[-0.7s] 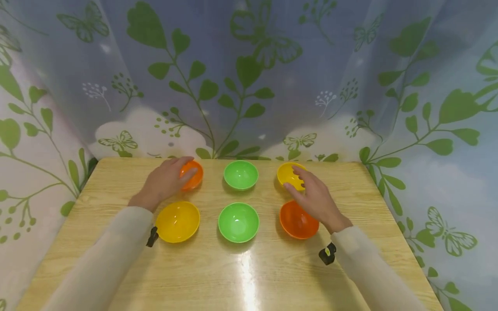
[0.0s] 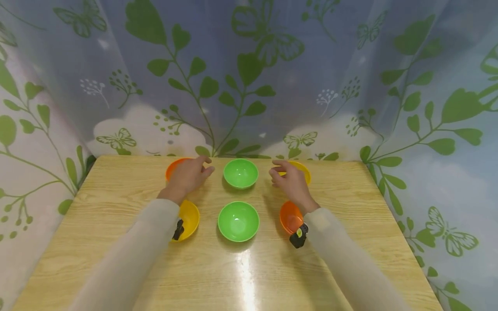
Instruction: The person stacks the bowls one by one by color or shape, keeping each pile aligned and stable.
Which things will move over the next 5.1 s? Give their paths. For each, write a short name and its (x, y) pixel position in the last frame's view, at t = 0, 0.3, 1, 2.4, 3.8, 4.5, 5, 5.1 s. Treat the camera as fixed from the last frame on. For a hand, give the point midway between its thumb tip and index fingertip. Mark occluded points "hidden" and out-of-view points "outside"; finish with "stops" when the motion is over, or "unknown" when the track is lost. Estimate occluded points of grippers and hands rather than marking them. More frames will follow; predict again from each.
green plastic bowl: (241, 174) (241, 174) (241, 174) (242, 173) (240, 207) (239, 217) stops
left hand: (215, 165) (219, 167) (224, 168) (227, 168) (223, 198) (223, 205) stops
right hand: (270, 166) (265, 166) (260, 168) (258, 169) (259, 199) (259, 209) stops

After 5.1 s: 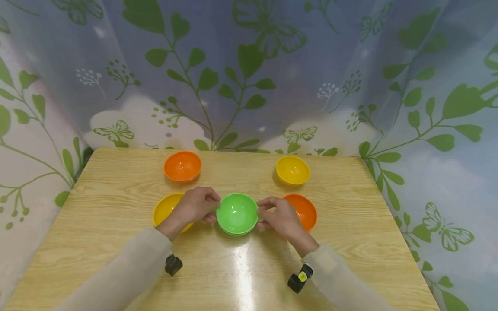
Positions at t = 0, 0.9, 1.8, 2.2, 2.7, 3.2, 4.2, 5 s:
yellow plastic bowl: (170, 210) (170, 210) (170, 210) (176, 213) (178, 213) (182, 207) (202, 195) (223, 200)
left hand: (221, 201) (202, 189) (170, 195) (170, 198) (170, 198) (173, 193) (191, 182) (213, 185)

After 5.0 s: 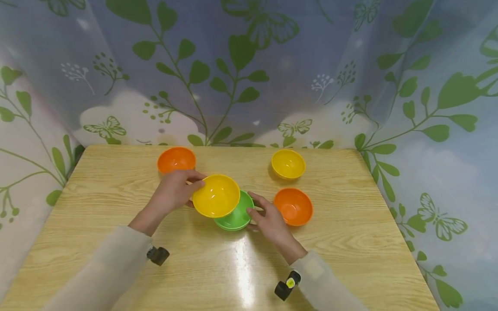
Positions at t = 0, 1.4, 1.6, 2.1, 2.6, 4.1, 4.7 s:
yellow plastic bowl: (216, 196) (234, 205) stops
left hand: (208, 181) (223, 189) stops
right hand: (248, 198) (252, 196) (251, 194) (250, 195) (251, 194) (312, 152) (310, 156)

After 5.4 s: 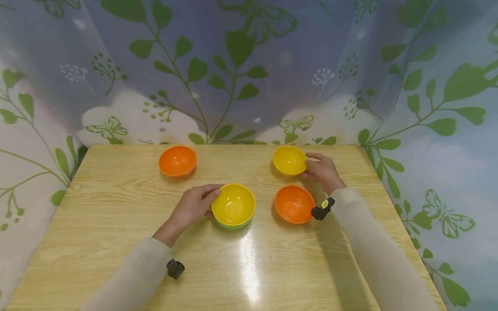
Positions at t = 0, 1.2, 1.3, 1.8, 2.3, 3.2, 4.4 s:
yellow plastic bowl: (289, 161) (283, 157) (279, 159) (263, 177) (251, 190) (239, 201) (234, 202)
right hand: (303, 157) (297, 150) (293, 151) (278, 165) (268, 176) (256, 186) (250, 189)

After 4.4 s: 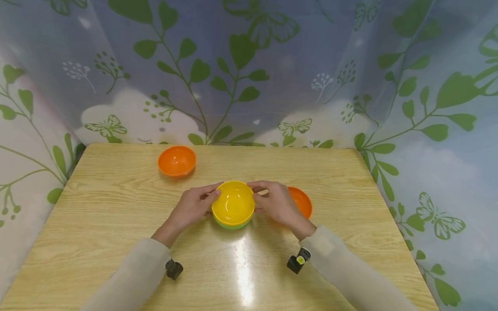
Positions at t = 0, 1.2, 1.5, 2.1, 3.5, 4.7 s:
right hand: (250, 189) (249, 189) (249, 189) (250, 188) (266, 185) (305, 183)

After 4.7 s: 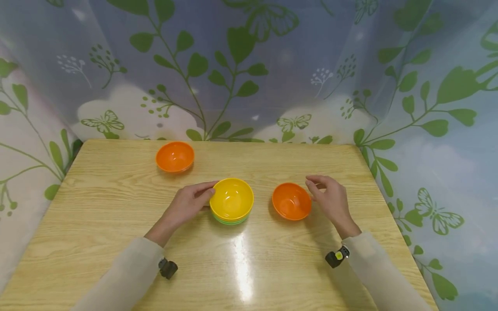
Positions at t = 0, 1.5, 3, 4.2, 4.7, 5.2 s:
orange plastic bowl: (292, 201) (286, 190) (245, 184) (230, 193) stops
right hand: (304, 179) (297, 178) (262, 171) (248, 178) stops

